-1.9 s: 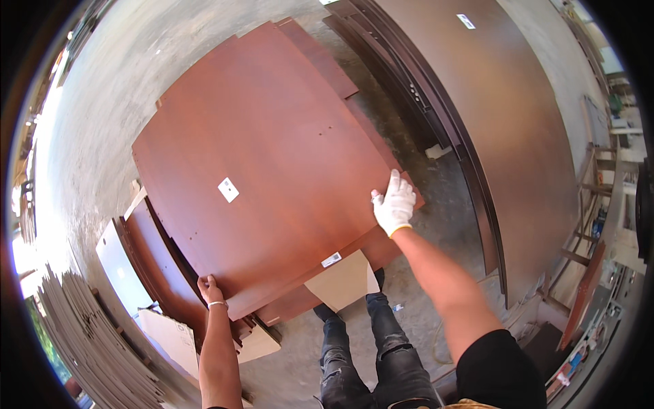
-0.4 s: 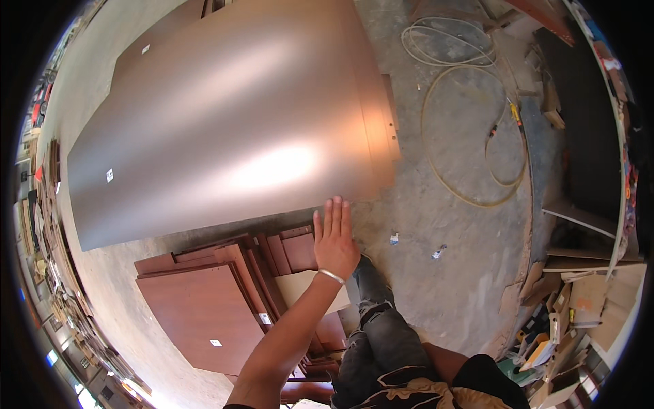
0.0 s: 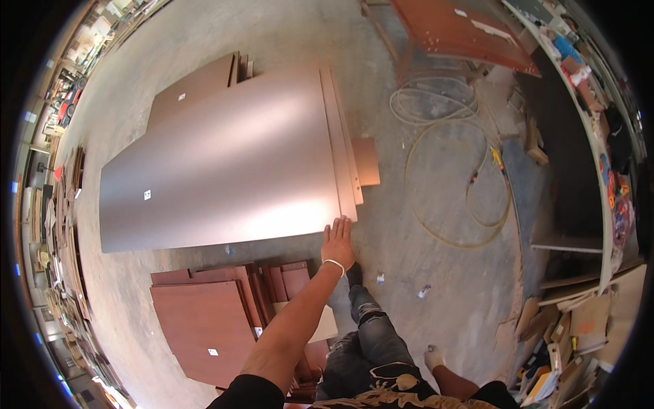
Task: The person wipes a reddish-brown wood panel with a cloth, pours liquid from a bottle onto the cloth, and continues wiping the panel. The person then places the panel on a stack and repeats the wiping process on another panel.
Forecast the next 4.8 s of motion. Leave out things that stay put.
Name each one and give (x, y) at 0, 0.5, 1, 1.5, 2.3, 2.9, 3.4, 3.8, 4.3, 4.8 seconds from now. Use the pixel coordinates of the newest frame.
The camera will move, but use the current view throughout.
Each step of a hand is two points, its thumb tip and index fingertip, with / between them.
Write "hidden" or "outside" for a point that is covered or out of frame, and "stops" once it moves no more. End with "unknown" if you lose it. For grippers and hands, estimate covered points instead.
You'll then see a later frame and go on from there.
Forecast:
reddish-brown wood panel with rectangular cutout: (465, 29) (465, 29) (465, 29) (465, 29) (465, 29) (465, 29) (465, 29) (465, 29) (465, 29) (452, 48)
left hand: (345, 245)/(344, 217) (302, 233)/(299, 237) (317, 252)/(330, 246) (329, 253)/(346, 251) (334, 158)/(341, 162) (423, 98)/(421, 100) unknown
right hand: (426, 351)/(428, 344) (457, 295)/(454, 293) (498, 207)/(494, 208) (467, 122)/(460, 121) (484, 143)/(478, 144) (503, 42)/(495, 33) (506, 78)/(499, 75) (516, 97)/(512, 97) (527, 85)/(531, 87) (515, 80)/(517, 83)

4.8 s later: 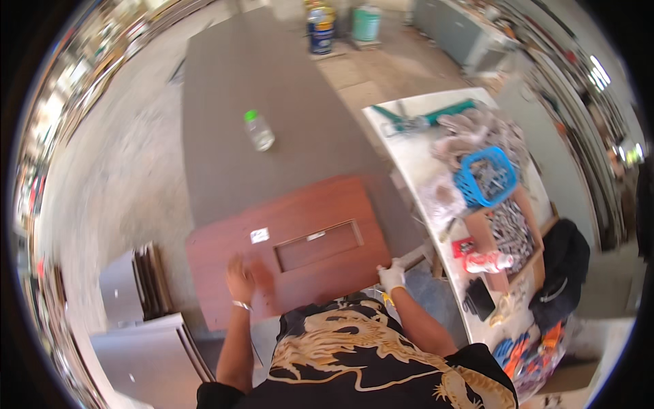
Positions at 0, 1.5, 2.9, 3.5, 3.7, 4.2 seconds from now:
reddish-brown wood panel with rectangular cutout: (286, 251) (278, 251) (292, 254) (273, 257) stops
off-white wiping cloth: (441, 199) (350, 216) (363, 297) (341, 291) stops
left hand: (240, 273)/(235, 256) (260, 211)/(262, 202) (357, 231)/(354, 224) (351, 226)/(349, 213) (373, 214)/(379, 203) (400, 187)/(405, 169)
right hand: (374, 267)/(381, 263) (367, 217)/(362, 215) (361, 302)/(361, 299) (333, 293)/(332, 287) (337, 296)/(336, 290) (344, 299)/(344, 288)

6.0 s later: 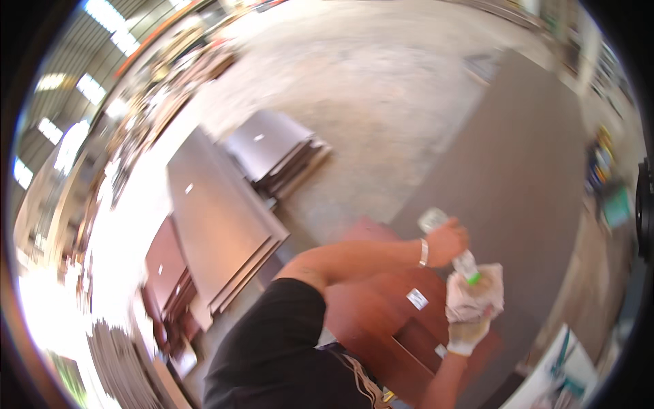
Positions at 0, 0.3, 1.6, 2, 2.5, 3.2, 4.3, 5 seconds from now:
off-white wiping cloth: (474, 291) (482, 287) hidden hidden (471, 308) (382, 235) (308, 305) (367, 361)
clear plastic bottle with green cap: (450, 243) (466, 251) stops
left hand: (453, 254)/(457, 250) (460, 258)/(463, 243) (376, 289)/(365, 271) (383, 301)/(375, 280) (380, 306)/(373, 285) (384, 310)/(377, 288) (381, 335)/(387, 317) (373, 305)/(383, 291)
right hand: (493, 310)/(482, 288) (500, 302)/(491, 284) outside/(435, 407) (464, 389)/(476, 382) (468, 310)/(477, 298) (381, 242)/(381, 237) (317, 316)/(305, 304) (359, 376)/(356, 366)

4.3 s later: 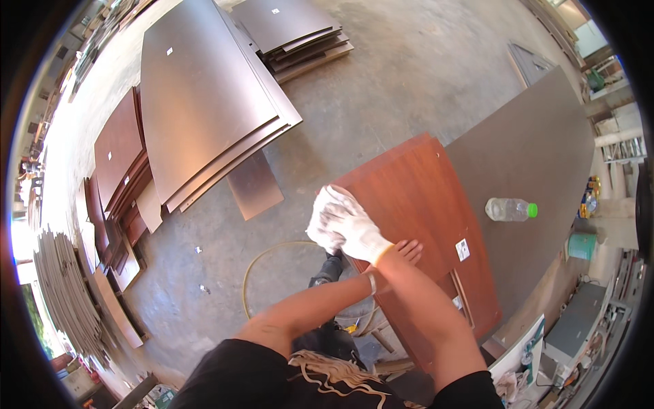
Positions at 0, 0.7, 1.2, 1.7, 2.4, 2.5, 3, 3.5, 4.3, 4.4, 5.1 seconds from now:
reddish-brown wood panel with rectangular cutout: (424, 261) (424, 261) (424, 261) (424, 261) (424, 261) (424, 261) (424, 261) (406, 254) (500, 258) (499, 250) (416, 250)
off-white wiping cloth: (330, 217) (386, 302) (415, 336) (428, 353) (497, 317) (502, 312) (493, 284) (393, 371) (375, 367) (362, 368) (383, 371)
left hand: (403, 272)/(416, 253) (408, 235)/(422, 221) (410, 241)/(421, 222) (408, 277)/(425, 270) (406, 285)/(422, 281) (405, 284)/(420, 280) (403, 288)/(425, 281) (363, 324)/(402, 314) (553, 267)/(552, 247) (555, 256)/(549, 231) (482, 245)/(473, 232)
right hand: (338, 234)/(327, 215) (374, 319)/(375, 307) (412, 338)/(419, 334) (424, 347)/(429, 345) (491, 320)/(498, 320) (496, 307)/(500, 307) (491, 287)/(488, 289) (385, 372)/(394, 370) (376, 381)/(381, 367) (366, 380)/(370, 368) (379, 369)/(385, 371)

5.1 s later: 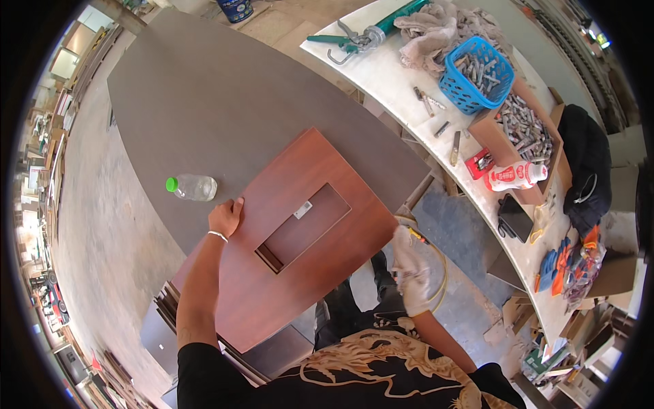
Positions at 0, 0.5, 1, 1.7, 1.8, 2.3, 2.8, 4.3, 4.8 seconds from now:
reddish-brown wood panel with rectangular cutout: (281, 240) (287, 256) stops
off-white wiping cloth: (409, 261) (391, 219) (358, 184) (279, 161) (272, 167) (208, 256) (221, 337) (324, 222) (305, 196)
clear plastic bottle with green cap: (192, 187) (192, 187) (192, 187) (192, 187) (192, 187) (192, 187) (192, 187) (191, 178) (211, 213)
left hand: (239, 199)/(234, 208) (275, 276)/(255, 261) (283, 279)/(262, 264) (290, 274)/(270, 260) (294, 273)/(273, 258) (297, 269)/(285, 258) (303, 259)/(285, 243) (204, 180)/(193, 181) (221, 232)/(207, 220)
right hand: (402, 270)/(410, 254) (377, 241)/(379, 219) (353, 192)/(352, 175) (268, 170)/(268, 177) (266, 172)/(265, 175) (207, 258)/(203, 256) (213, 335)/(219, 335) (337, 208)/(332, 202) (313, 188)/(305, 186)

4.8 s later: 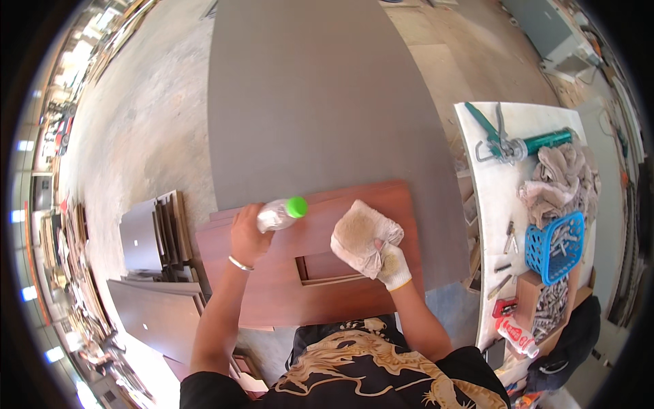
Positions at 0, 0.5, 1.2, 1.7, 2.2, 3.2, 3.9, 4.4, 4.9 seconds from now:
off-white wiping cloth: (365, 237) (330, 212) (398, 206) (284, 214) (357, 205) (260, 218) (218, 295) (200, 264) (189, 243)
clear plastic bottle with green cap: (278, 215) (247, 217) (250, 293) (250, 304) stops
left hand: (271, 225)/(265, 207) (254, 214)/(258, 208) (268, 292)/(251, 285) (274, 303)/(257, 288) (278, 297)/(258, 284) (286, 291)/(268, 285) (295, 292)/(273, 281) stops
right hand: (377, 238)/(369, 227) (349, 209)/(325, 203) (414, 205)/(395, 198) (296, 212)/(298, 208) (346, 206)/(347, 198) (263, 216)/(260, 208) (203, 271)/(204, 272) (195, 258)/(197, 259) (187, 245)/(189, 251)

